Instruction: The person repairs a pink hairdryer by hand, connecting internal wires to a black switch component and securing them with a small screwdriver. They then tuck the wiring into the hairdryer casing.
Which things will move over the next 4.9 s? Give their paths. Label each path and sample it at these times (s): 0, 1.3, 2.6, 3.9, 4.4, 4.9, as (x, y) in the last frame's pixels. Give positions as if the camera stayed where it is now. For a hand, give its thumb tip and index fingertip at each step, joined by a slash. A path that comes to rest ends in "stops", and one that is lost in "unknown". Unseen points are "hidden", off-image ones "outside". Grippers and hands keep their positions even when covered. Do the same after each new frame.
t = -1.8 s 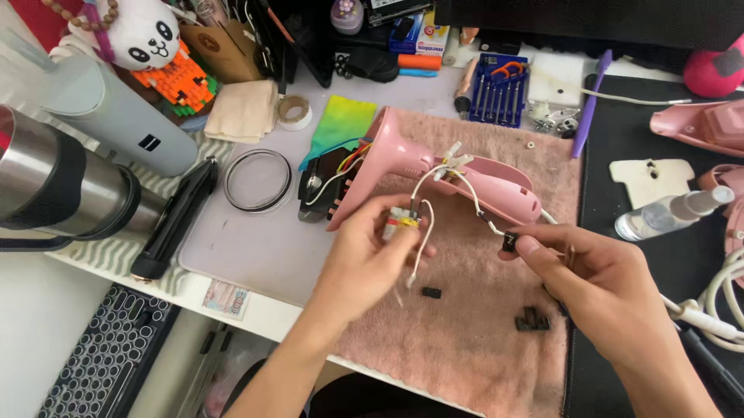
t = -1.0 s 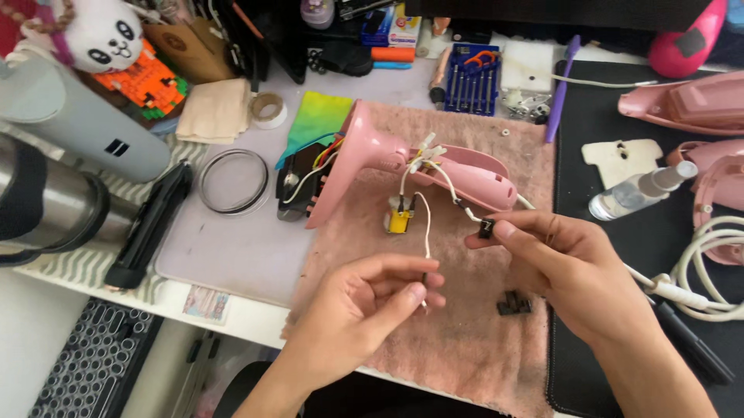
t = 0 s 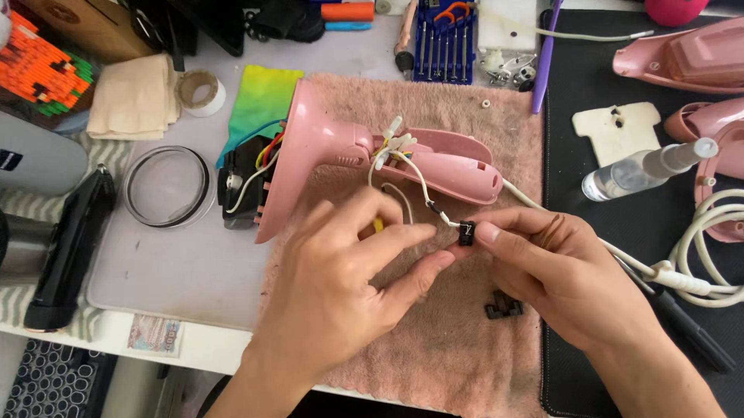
small black switch: (466, 233) (470, 228) (469, 215) (473, 209) (452, 239) (453, 229)
gold metal tweezers: (551, 228) (580, 242) (578, 259) (566, 250) (509, 262) (494, 243)
white wire with metal switch contact: (429, 202) (418, 171) (415, 160) (427, 165) (420, 170) (415, 169)
left hand: (449, 255)/(434, 228) (447, 212)/(451, 202) (460, 210)/(462, 206) (460, 211)/(468, 192) (443, 205)/(448, 198) (434, 201)/(440, 198)
right hand: (488, 233)/(466, 235) (485, 224)/(463, 232) (482, 245)/(478, 216) (480, 230)/(476, 208) (466, 252)/(448, 242) (458, 285)/(445, 223)

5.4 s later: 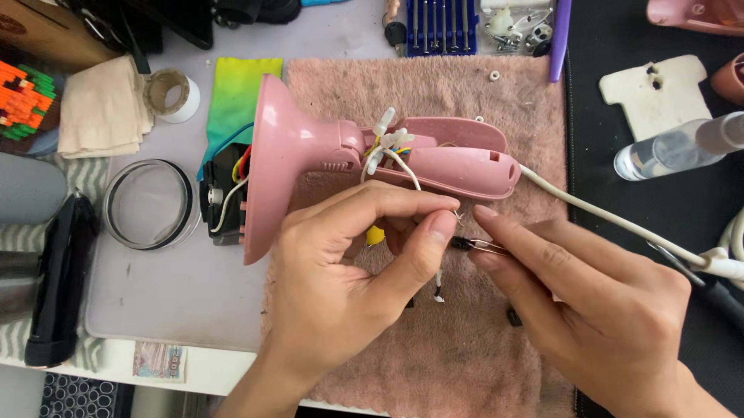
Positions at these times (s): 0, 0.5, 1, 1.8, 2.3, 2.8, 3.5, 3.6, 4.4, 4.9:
gold metal tweezers: (491, 247) (496, 239) (494, 238) (491, 240) (493, 241) (501, 240) (506, 255) (508, 249) (539, 256) (540, 243)
left hand: (447, 218)/(454, 212) (457, 220)/(462, 215) (460, 224)/(468, 217) (462, 229)/(471, 211) (461, 230)/(467, 215) (473, 235)/(481, 222) (471, 249)/(476, 247) (467, 246)/(473, 244) (479, 244)/(489, 242) (488, 255)/(496, 253)
right hand: (477, 251)/(480, 211) (485, 239)/(493, 207) (490, 238)/(492, 213) (500, 241)/(505, 230) (494, 248)/(503, 235) (517, 237)/(518, 237) (510, 238)/(517, 226) (514, 237)/(517, 223) (497, 269)/(491, 270) (499, 264)/(499, 277)

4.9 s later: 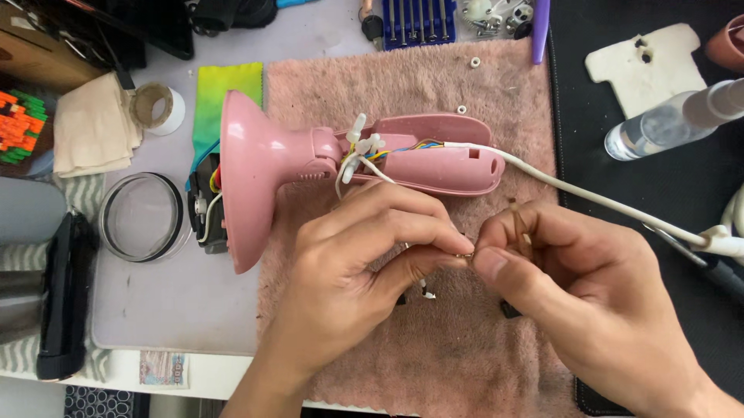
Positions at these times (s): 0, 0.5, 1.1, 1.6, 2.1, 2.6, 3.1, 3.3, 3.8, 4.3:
gold metal tweezers: (522, 232) (524, 230) (535, 231) (536, 228) (540, 224) (536, 225) (538, 213) (540, 212) (541, 225) (513, 228)
white wire with metal switch contact: (386, 176) (386, 181) (384, 178) (390, 183) (390, 188) (390, 190) (372, 168) (363, 161) (387, 178) (382, 183)
left hand: (458, 249)/(467, 246) (466, 256)/(462, 253) (460, 253)/(462, 250) (451, 253)/(452, 237) (410, 252)/(449, 242) (403, 252)/(449, 242) (412, 216)/(416, 175) (393, 201)/(405, 164) (441, 236)/(426, 178) (435, 237)/(429, 221)
right hand: (481, 256)/(483, 269) (482, 259)/(489, 282) (484, 262)/(479, 269) (483, 258)/(475, 263) (488, 258)/(481, 257) (486, 256)/(480, 256) (500, 239)/(474, 220) (500, 237)/(474, 219) (497, 265)/(494, 250) (451, 257)/(458, 242)

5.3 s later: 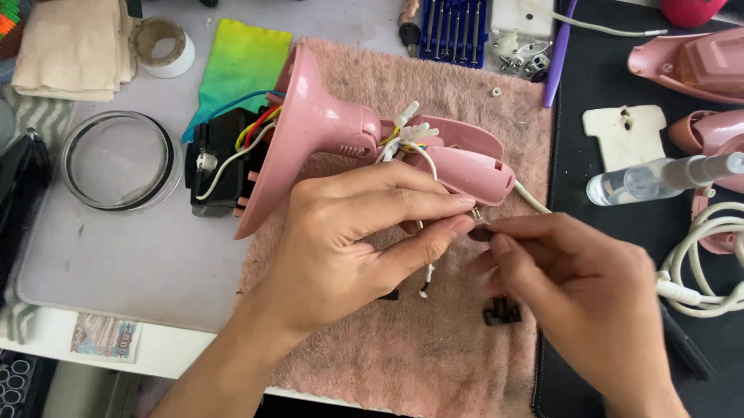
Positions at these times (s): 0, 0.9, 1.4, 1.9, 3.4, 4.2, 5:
small black switch: (481, 232) (496, 224) (494, 225) (490, 226) (488, 230) (482, 236) (486, 238)
left hand: (463, 224)/(474, 200) (482, 239)/(487, 223) (479, 240)/(484, 224) (477, 238)/(480, 227) (480, 236)/(478, 222) (477, 246)/(480, 223) (479, 243)/(483, 224)
right hand: (499, 246)/(484, 231) (510, 251)/(502, 223) (505, 252)/(505, 236) (500, 250)/(497, 230) (495, 255)/(499, 234) (491, 259)/(501, 239) (500, 260)/(500, 241)

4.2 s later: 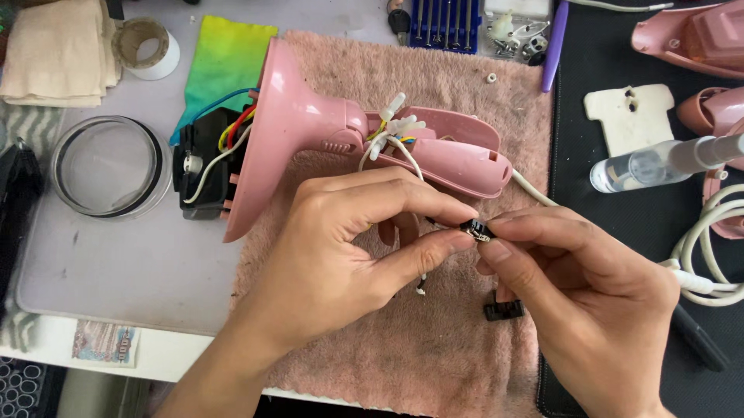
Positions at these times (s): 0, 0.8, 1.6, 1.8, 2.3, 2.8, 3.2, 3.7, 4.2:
small black switch: (477, 230) (481, 232) (476, 236) (473, 240) (470, 241) (468, 236) (487, 219) (483, 222) (481, 231)
left hand: (471, 241)/(473, 217) (473, 238)/(476, 218) (470, 246)/(466, 230) (470, 250)/(464, 236) (466, 250)/(463, 234) (461, 239)/(458, 234) (476, 231)/(471, 202) (472, 230)/(468, 207) (473, 237)/(483, 218)
right hand: (490, 252)/(500, 231) (499, 254)/(498, 233) (491, 258)/(493, 237) (486, 259)/(495, 245) (478, 251)/(486, 243) (474, 247)/(483, 239) (499, 245)/(496, 216) (504, 247)/(500, 220) (491, 250)/(497, 228)

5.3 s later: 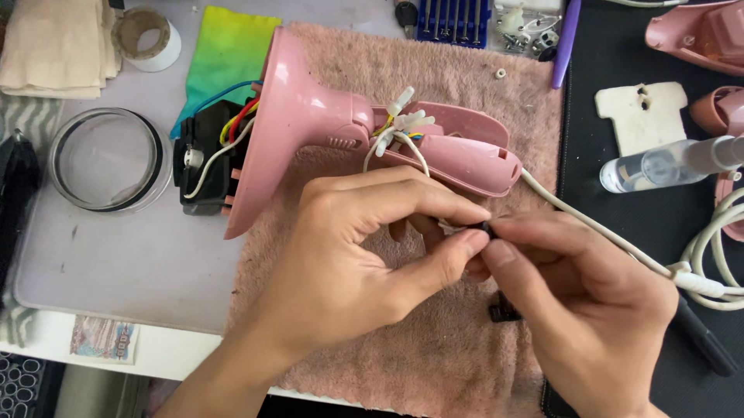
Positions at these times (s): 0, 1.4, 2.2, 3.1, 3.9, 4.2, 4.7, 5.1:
small black switch: (484, 230) (452, 211) (459, 203) (467, 163) (495, 187) (493, 192) (496, 201) (494, 200)
white wire with metal switch contact: (424, 168) (410, 148) (413, 145) hidden (437, 149) (436, 153) stops
white wire with black-sleeved end: (424, 286) (424, 286) (498, 212) (496, 225) (475, 233) (476, 239) (478, 248) (479, 248)
left hand: (483, 237)/(489, 218) (443, 206)/(448, 198) (448, 198)/(457, 191) (451, 171)/(450, 158) (476, 198)/(478, 181) (480, 202)/(480, 186) (479, 204)/(487, 183) (472, 202)/(486, 186)
right hand: (493, 250)/(500, 231) (480, 273)/(478, 275) (512, 251)/(507, 243) (521, 218)/(572, 196) (493, 222)/(533, 239) (488, 222)/(531, 245) stops

